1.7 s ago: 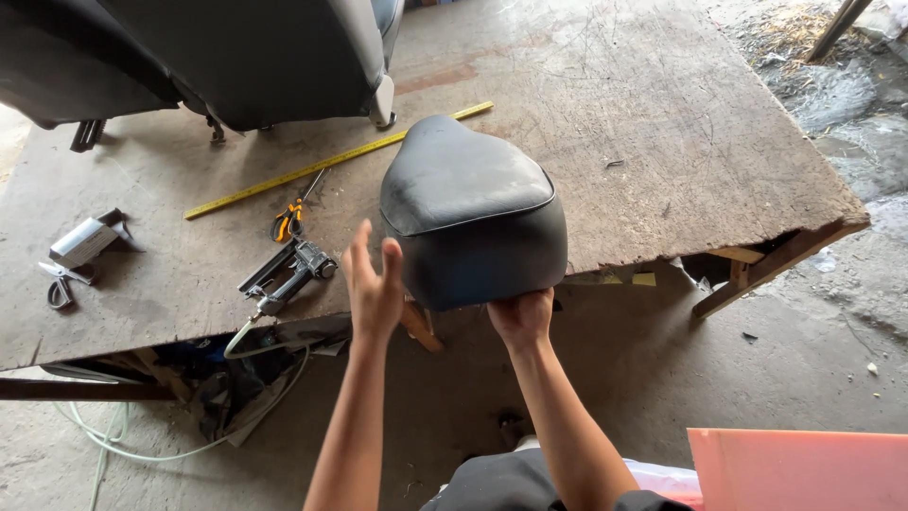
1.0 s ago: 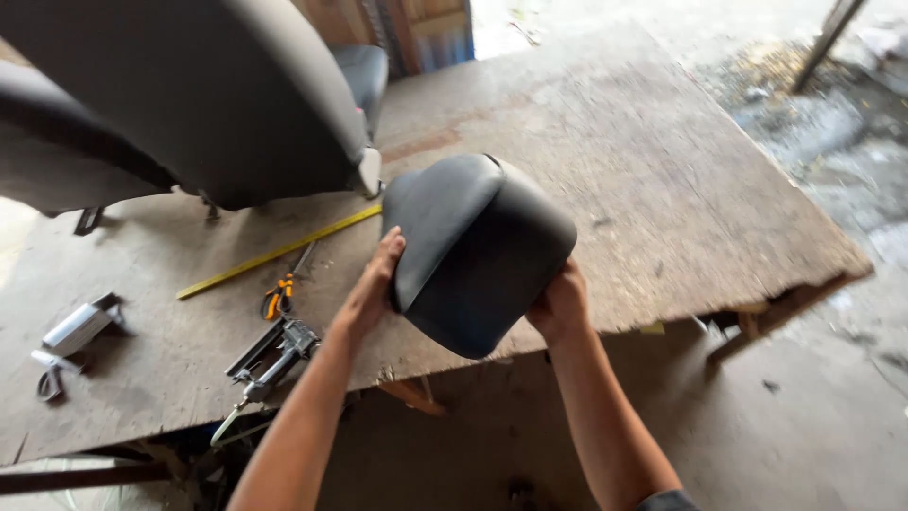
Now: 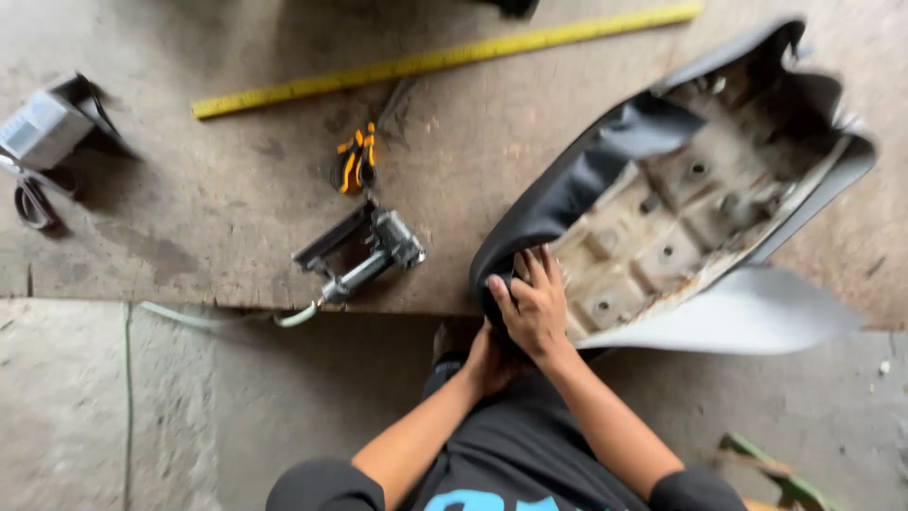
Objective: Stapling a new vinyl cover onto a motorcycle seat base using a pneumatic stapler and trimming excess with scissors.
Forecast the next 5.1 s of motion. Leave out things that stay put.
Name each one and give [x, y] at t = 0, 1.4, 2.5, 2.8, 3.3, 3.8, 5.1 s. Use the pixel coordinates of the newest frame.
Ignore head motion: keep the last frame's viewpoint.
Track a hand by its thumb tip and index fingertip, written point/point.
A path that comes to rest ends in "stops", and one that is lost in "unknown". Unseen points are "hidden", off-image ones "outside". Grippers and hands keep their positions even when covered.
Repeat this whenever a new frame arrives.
motorcycle seat with black vinyl cover: [674, 213] [616, 230] [595, 218] [597, 217] [598, 218] [622, 222] [793, 305]
pneumatic stapler: [363, 254] [399, 262] [513, 249] [523, 250] [519, 249] [406, 220] [368, 270]
left hand: [540, 333]/[523, 315] [399, 288]/[398, 289] [496, 265]/[491, 262] [505, 269]/[499, 265] [501, 268]/[494, 268] [406, 255]/[394, 240] [581, 267]/[614, 276]
right hand: [493, 277]/[513, 296] [501, 259]/[509, 275] [520, 258]/[511, 261] [519, 258]/[510, 262] [514, 257]/[509, 264] [505, 264]/[517, 272] [709, 489]/[763, 471]

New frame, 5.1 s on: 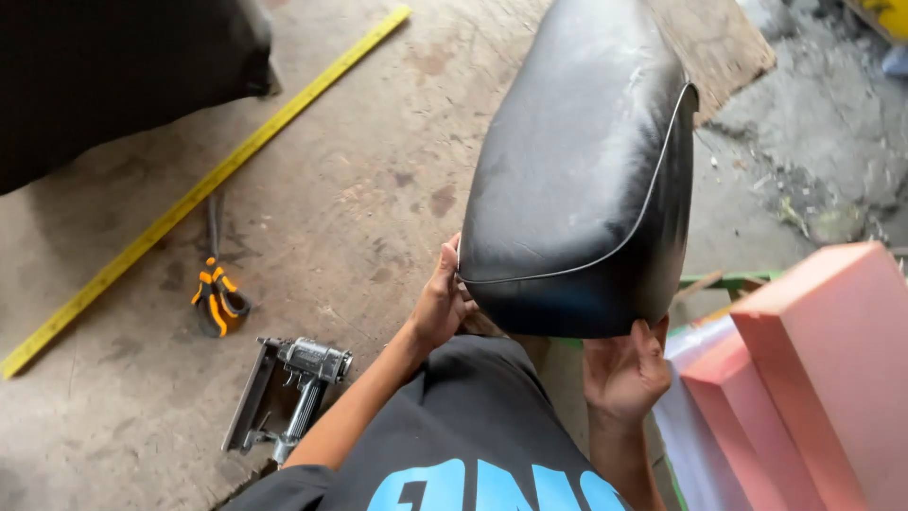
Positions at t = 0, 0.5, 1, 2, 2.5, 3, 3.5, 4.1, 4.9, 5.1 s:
motorcycle seat with black vinyl cover: [585, 163] [591, 197] [550, 207] [559, 184] [556, 196] [565, 181] [555, 174] [512, 180] [562, 183] [559, 171]
left hand: [446, 243]/[478, 232] [481, 255]/[481, 250] [421, 258]/[428, 262] [468, 253]/[444, 228] [539, 245]/[540, 205] [523, 145]/[499, 130] [483, 258]/[456, 244] [513, 235]/[490, 241] [536, 134]/[526, 49] [543, 127]/[537, 75]
right hand: [635, 324]/[652, 283] [652, 339]/[606, 320] [595, 320]/[550, 329] [595, 283]/[585, 284] [615, 239]/[609, 240] unknown

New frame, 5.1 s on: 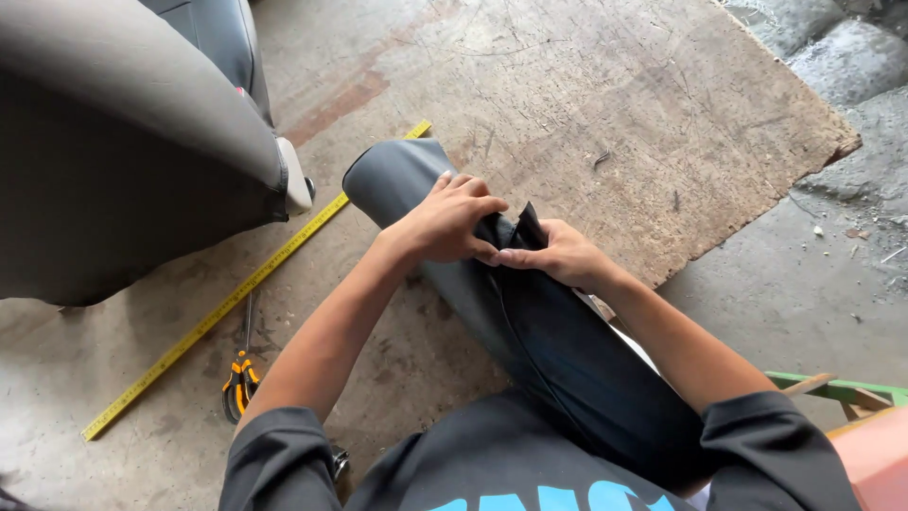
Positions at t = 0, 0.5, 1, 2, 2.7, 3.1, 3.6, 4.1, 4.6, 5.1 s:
motorcycle seat with black vinyl cover: [518, 309] [512, 297] [513, 289] [511, 270] [517, 246] [522, 245] [506, 260] [503, 267] [508, 258] [514, 250]
left hand: [500, 267]/[501, 213] [498, 233]/[500, 214] [502, 222]/[500, 206] [449, 233]/[463, 196] [450, 245]/[447, 228] [450, 249]/[450, 234] [487, 233]/[483, 221] [494, 231]/[494, 209] [504, 201]/[497, 200] [507, 187]/[499, 192]
right hand: [490, 258]/[510, 254] [502, 237]/[522, 239] [515, 216]/[541, 236] [492, 258]/[509, 256] [491, 277]/[493, 271] [494, 289]/[490, 276] [489, 245]/[510, 249] [504, 238]/[533, 244] [524, 208]/[553, 226] [537, 192]/[563, 221]

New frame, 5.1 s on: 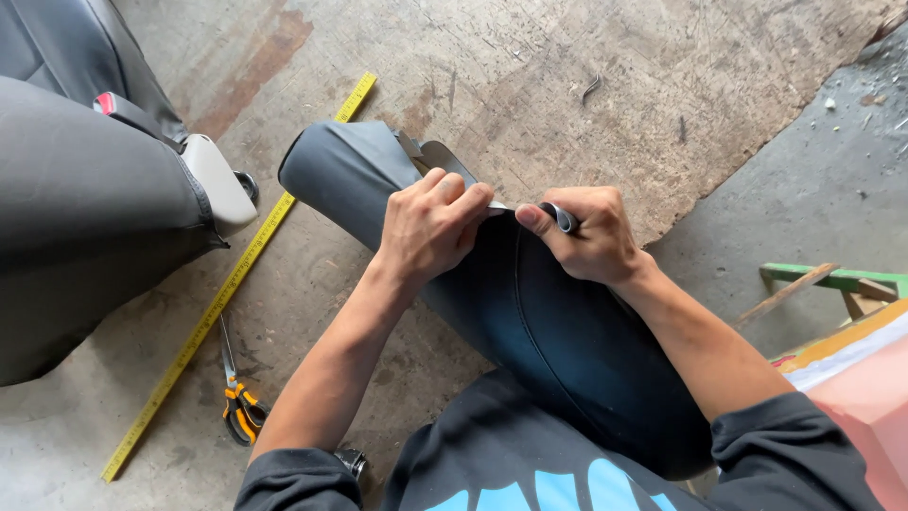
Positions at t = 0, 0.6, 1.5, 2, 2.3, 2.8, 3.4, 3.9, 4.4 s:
motorcycle seat with black vinyl cover: [504, 284] [494, 279] [465, 247] [493, 238] [514, 241] [515, 258] [525, 258] [534, 293] [529, 317]
left hand: [484, 204]/[475, 210] [502, 199]/[477, 205] [535, 249]/[528, 227] [566, 182]/[545, 186] [590, 171]/[565, 182] [567, 169]/[563, 171] [574, 187]/[555, 183] [527, 229]/[512, 210] [487, 239]/[491, 222]
right hand: [523, 206]/[559, 237] [512, 215]/[534, 242] [502, 209]/[525, 229] [718, 274]/[738, 240] [602, 358]/[638, 308] [620, 263]/[630, 214] [597, 278]/[624, 226] [561, 332]/[601, 275] [526, 342]/[597, 214]

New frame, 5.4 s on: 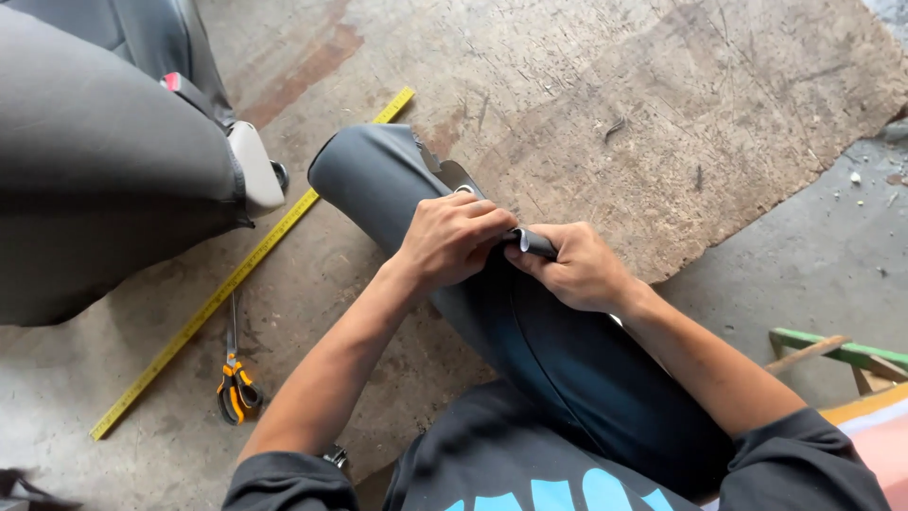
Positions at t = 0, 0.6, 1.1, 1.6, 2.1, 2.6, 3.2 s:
right hand: [512, 257]/[533, 270] [516, 239]/[541, 263] [502, 266]/[518, 259] [513, 235]/[524, 251] [519, 229]/[523, 238] [501, 278]/[509, 258] [505, 246]/[536, 274]

